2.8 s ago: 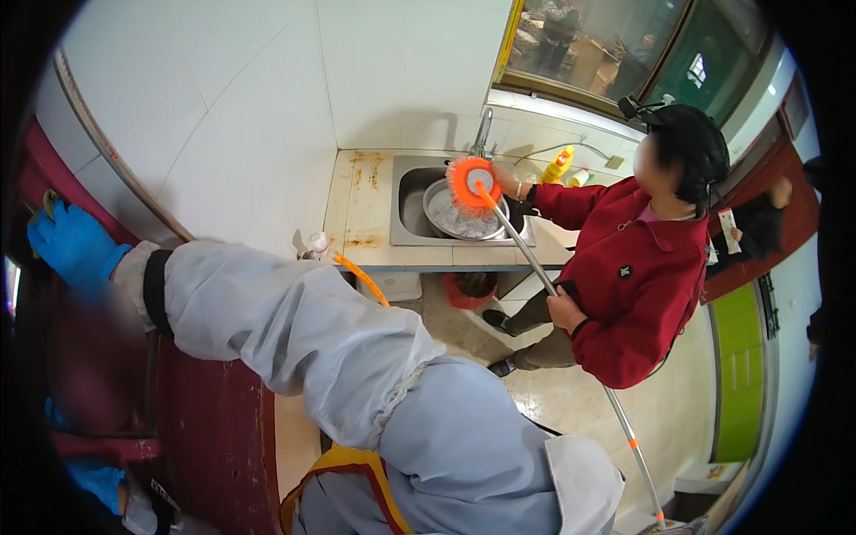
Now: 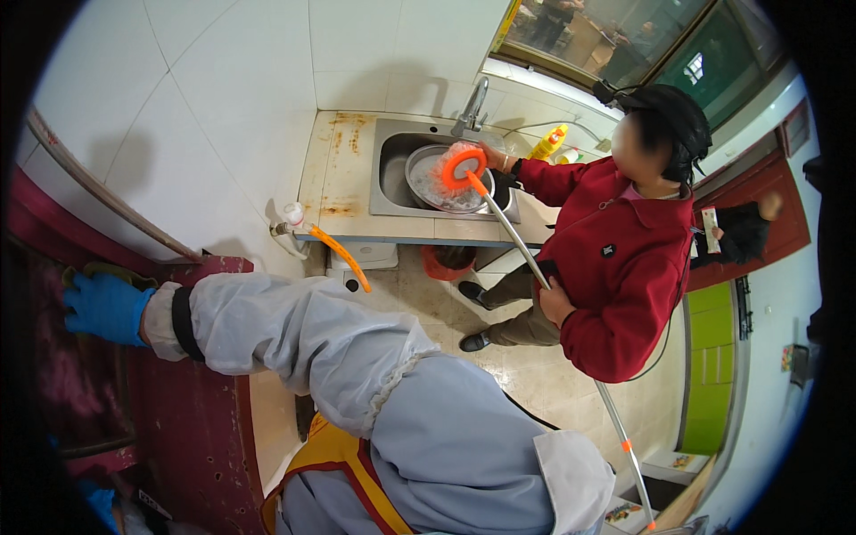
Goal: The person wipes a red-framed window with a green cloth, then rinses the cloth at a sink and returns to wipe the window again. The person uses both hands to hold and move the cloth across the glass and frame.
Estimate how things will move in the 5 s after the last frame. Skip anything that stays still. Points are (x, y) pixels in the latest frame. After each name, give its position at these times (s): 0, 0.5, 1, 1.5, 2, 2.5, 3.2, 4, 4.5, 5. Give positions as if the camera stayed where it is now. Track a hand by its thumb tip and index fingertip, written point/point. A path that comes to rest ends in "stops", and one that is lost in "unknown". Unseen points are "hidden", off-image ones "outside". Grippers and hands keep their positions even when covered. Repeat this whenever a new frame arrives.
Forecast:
green cloth: (107, 274) (132, 280) (122, 333) (140, 246) (138, 313) (92, 321) hidden (53, 383) (28, 242) hidden
right hand: (89, 325)/(80, 324) (104, 323)/(99, 316) (122, 404)/(115, 404) (131, 267)/(123, 269) (138, 326)/(128, 330) (86, 341)/(76, 351) unknown

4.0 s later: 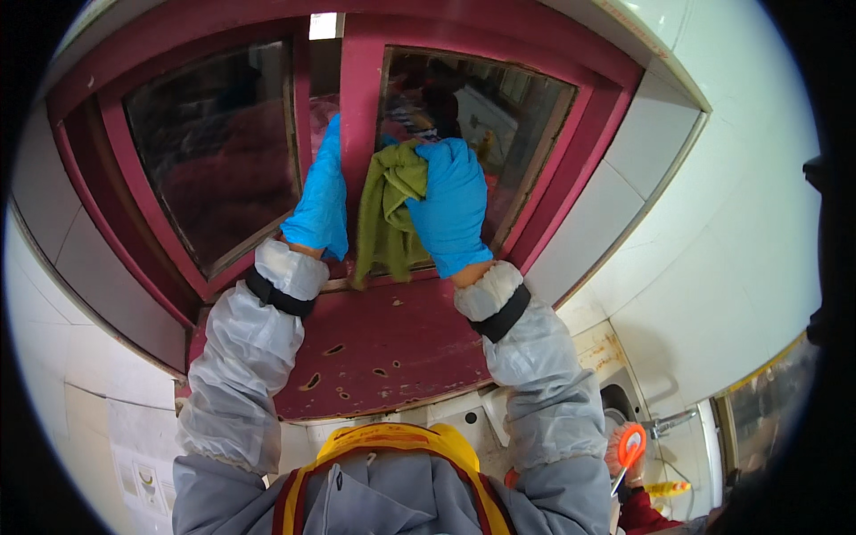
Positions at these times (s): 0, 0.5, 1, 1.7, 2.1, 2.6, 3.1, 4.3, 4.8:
green cloth: (392, 207) (498, 159) (313, 241) (262, 167) (386, 136) (371, 144) (391, 140) (469, 138) (467, 127)
left hand: (325, 128)/(361, 118) (341, 127)/(368, 120) (282, 218)/(312, 192) (255, 152)/(286, 141) (302, 106)/(315, 92) (303, 138)/(304, 114) (316, 140)/(321, 121) (417, 133)/(428, 115) (427, 137)/(440, 117)
right hand: (407, 171)/(424, 134) (537, 129)/(557, 113) (346, 223)/(346, 172) (308, 213)/(300, 207) (323, 217)/(305, 196) (316, 229)/(301, 208) (312, 230)/(297, 203) (443, 298)/(438, 280) (443, 297)/(429, 273)

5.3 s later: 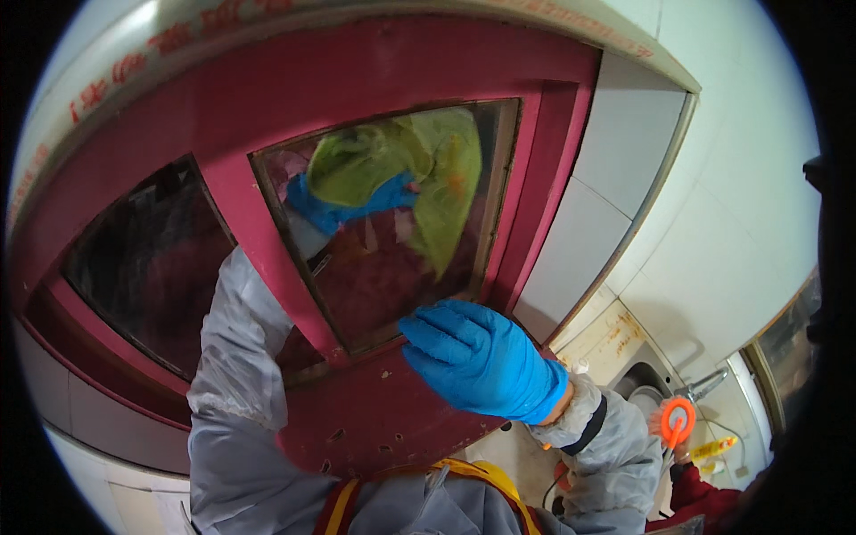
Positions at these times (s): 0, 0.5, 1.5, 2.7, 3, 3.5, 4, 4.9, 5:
green cloth: (408, 171) (446, 199) (326, 282) (159, 307) (328, 401) (568, 462) (548, 483) (485, 503) (491, 499)
left hand: (328, 201)/(333, 175) (316, 220)/(321, 199) (270, 264)/(289, 245) (144, 312)/(156, 257) (282, 400)/(293, 336) (542, 441)/(545, 406) (525, 412)/(518, 355) (525, 431)/(536, 383) (507, 430)/(514, 395)
right hand: (434, 369)/(420, 353) (567, 360)/(570, 344) (637, 338)/(597, 335) (697, 416)/(665, 451) (713, 407)/(686, 445) (578, 466)/(593, 390) (497, 493)/(496, 463) (463, 482)/(456, 469) (478, 469)/(474, 455)

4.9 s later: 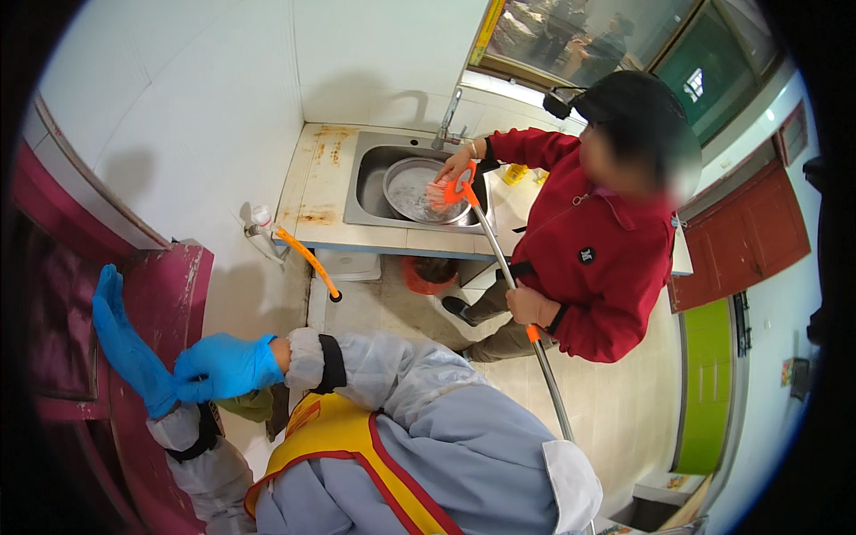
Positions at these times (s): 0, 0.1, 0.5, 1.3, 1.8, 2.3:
green cloth: (246, 399) (245, 391) (140, 269) (122, 287) (122, 287) (148, 286)
left hand: (124, 318)/(104, 273) (128, 328)/(114, 296) (147, 376)/(168, 395) (209, 293)/(183, 290) (240, 313)/(230, 300) unknown
right hand: (191, 398)/(190, 390) (197, 375)/(197, 364) (147, 234)/(145, 236) (146, 193)/(133, 190) (128, 219)/(116, 194) (160, 296)/(135, 284)

